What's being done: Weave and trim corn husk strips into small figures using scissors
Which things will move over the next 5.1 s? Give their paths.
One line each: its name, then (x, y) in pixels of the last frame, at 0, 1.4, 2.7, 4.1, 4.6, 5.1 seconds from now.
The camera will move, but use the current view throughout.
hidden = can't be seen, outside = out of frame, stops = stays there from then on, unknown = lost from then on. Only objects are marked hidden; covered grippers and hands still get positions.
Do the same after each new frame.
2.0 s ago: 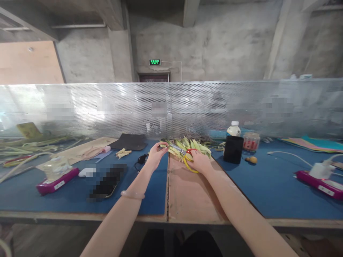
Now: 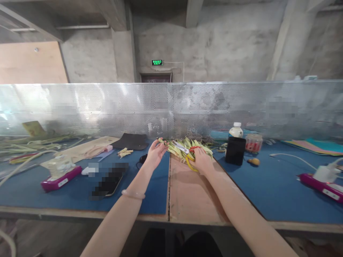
scissors with red and yellow handles: (188, 153) (181, 154) stops

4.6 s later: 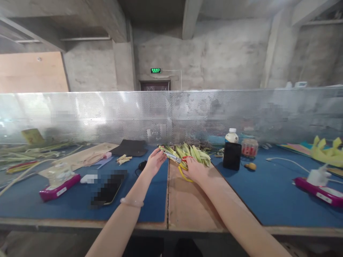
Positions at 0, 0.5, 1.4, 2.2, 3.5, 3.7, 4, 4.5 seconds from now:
scissors with red and yellow handles: (180, 161) (180, 161) (185, 157) (183, 159) (181, 162) stops

